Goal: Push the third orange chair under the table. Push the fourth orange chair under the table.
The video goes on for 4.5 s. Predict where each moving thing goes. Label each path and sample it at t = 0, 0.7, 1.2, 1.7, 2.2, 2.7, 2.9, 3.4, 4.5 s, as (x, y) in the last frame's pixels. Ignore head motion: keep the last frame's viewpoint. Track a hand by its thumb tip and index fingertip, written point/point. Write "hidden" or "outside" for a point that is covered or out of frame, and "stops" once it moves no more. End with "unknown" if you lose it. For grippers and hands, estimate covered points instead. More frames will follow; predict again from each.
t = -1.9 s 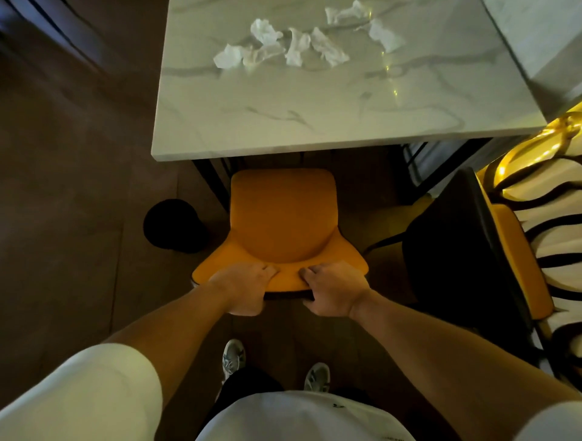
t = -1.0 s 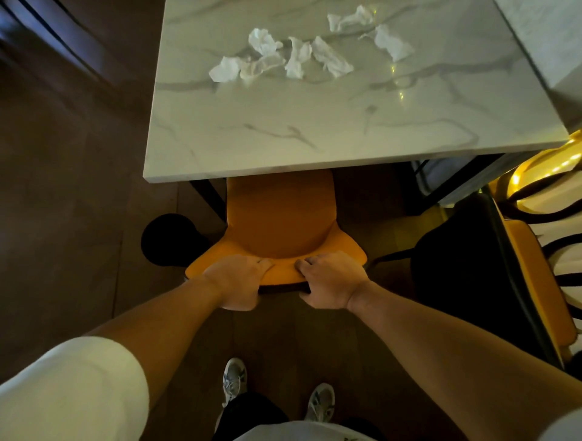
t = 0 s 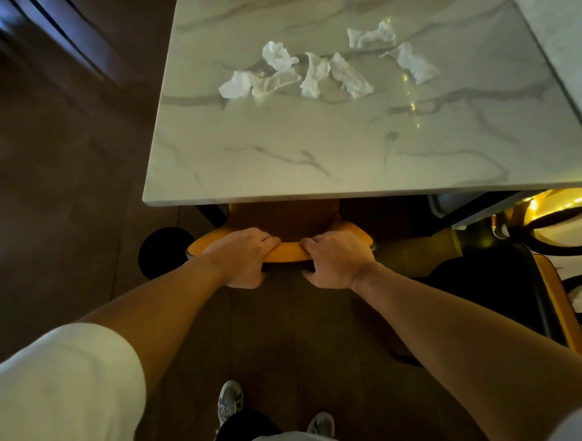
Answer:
orange chair: (285, 232) (279, 218) (277, 219) (279, 223) (276, 224) (276, 219) stops
orange chair: (505, 296) (505, 296) (505, 296) (505, 296) (505, 296) (505, 296) (505, 296) (502, 324) (471, 314)
left hand: (269, 267)/(282, 232) (261, 222)/(275, 194) (262, 221)/(274, 194) (265, 229)/(275, 201) (287, 221)/(276, 206) (491, 266)/(526, 233) (526, 322)/outside (517, 335)/(552, 335) (473, 365)/(492, 355)
right hand: (296, 265)/(301, 247) (290, 223)/(297, 210) (290, 223)/(298, 212) (290, 224)/(297, 208) (297, 228)/(301, 203) (510, 278)/(541, 249) (580, 344)/outside (534, 378)/(561, 356) (506, 409)/(524, 387)

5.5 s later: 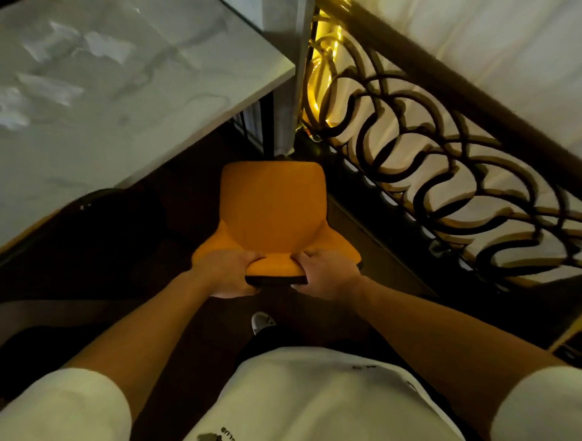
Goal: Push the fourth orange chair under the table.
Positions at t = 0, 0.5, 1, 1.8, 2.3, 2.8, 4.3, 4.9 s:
orange chair: (275, 223) (279, 226) (297, 224) (293, 232) (303, 244) (304, 234) (262, 188) (244, 168)
left hand: (262, 289)/(270, 256) (274, 286)/(275, 253) (320, 290)/(310, 257) (325, 298)/(317, 282) (364, 301)/(345, 283) (369, 289)/(344, 261) (299, 217)/(281, 195) (265, 180)/(251, 158)
right hand: (291, 281)/(293, 253) (301, 279)/(300, 254) (347, 276)/(340, 257) (350, 288)/(337, 266) (380, 272)/(353, 257) (385, 264)/(358, 243) (317, 198)/(298, 182) (282, 163)/(265, 150)

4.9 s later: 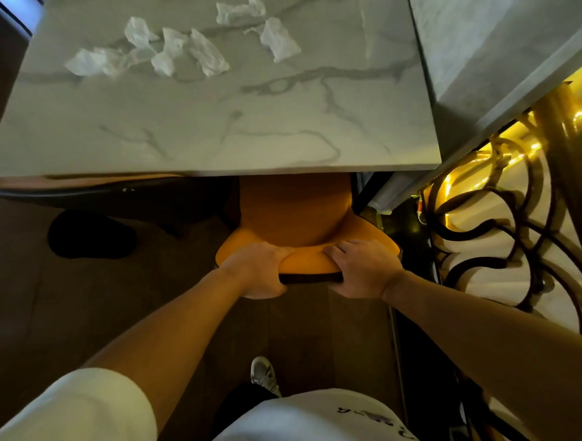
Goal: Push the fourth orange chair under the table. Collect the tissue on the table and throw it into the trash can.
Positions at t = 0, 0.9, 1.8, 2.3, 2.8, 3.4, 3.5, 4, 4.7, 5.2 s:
orange chair: (300, 232) (313, 199) (312, 186) (314, 186) (309, 187) (263, 178) stops
left hand: (291, 280)/(300, 242) (298, 206)/(302, 186) (295, 188)/(298, 175) (294, 191)/(297, 176) (295, 197)/(297, 171) (180, 168)/(168, 145) (118, 175)/(100, 150) outside outside outside
right hand: (321, 279)/(321, 245) (323, 207)/(324, 183) (321, 188)/(323, 170) (323, 190)/(327, 171) (318, 197)/(318, 171) (177, 161)/(177, 134) (135, 164)/(136, 135) outside outside outside

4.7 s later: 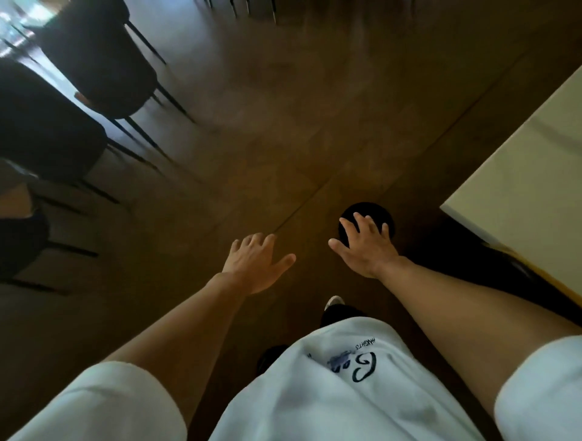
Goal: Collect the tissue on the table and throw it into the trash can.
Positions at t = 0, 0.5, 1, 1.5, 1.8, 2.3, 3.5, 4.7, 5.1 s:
left hand: (293, 254)/(273, 233) (298, 157)/(292, 148) (345, 80)/(352, 71) (429, 26)/(439, 17) (489, 29)/(508, 22) (581, 41)/outside outside outside outside
right hand: (331, 239)/(342, 219) (350, 167)/(373, 165) (366, 94)/(396, 99) (444, 36)/(474, 46) (502, 47)/(529, 69) outside outside outside outside

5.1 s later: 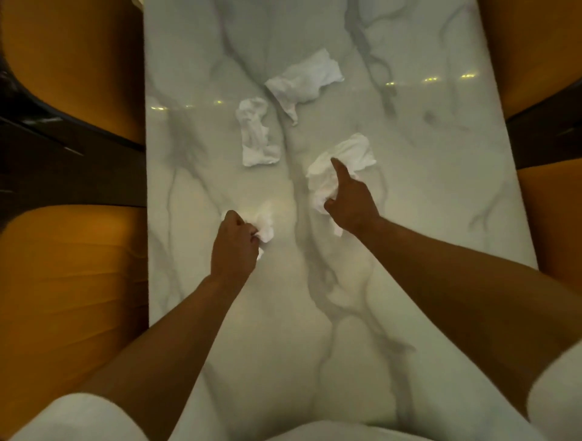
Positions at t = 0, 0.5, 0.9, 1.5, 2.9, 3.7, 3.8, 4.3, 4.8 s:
crumpled white tissues: (260, 227) (266, 164) (248, 164) (266, 222) (328, 409) outside outside outside (478, 433)
crumpled white tissues: (327, 189) (311, 149) (294, 108) (314, 218) (394, 431) outside outside outside outside
left hand: (251, 237)/(250, 237) (260, 178)/(259, 176) (250, 183)/(253, 180) (263, 247)/(260, 238) (332, 421)/(323, 404) outside outside outside (495, 433)/(488, 428)
right hand: (330, 199)/(334, 171) (315, 157)/(317, 153) (294, 127)/(296, 119) (313, 231)/(314, 209) outside/(409, 425) outside outside outside outside

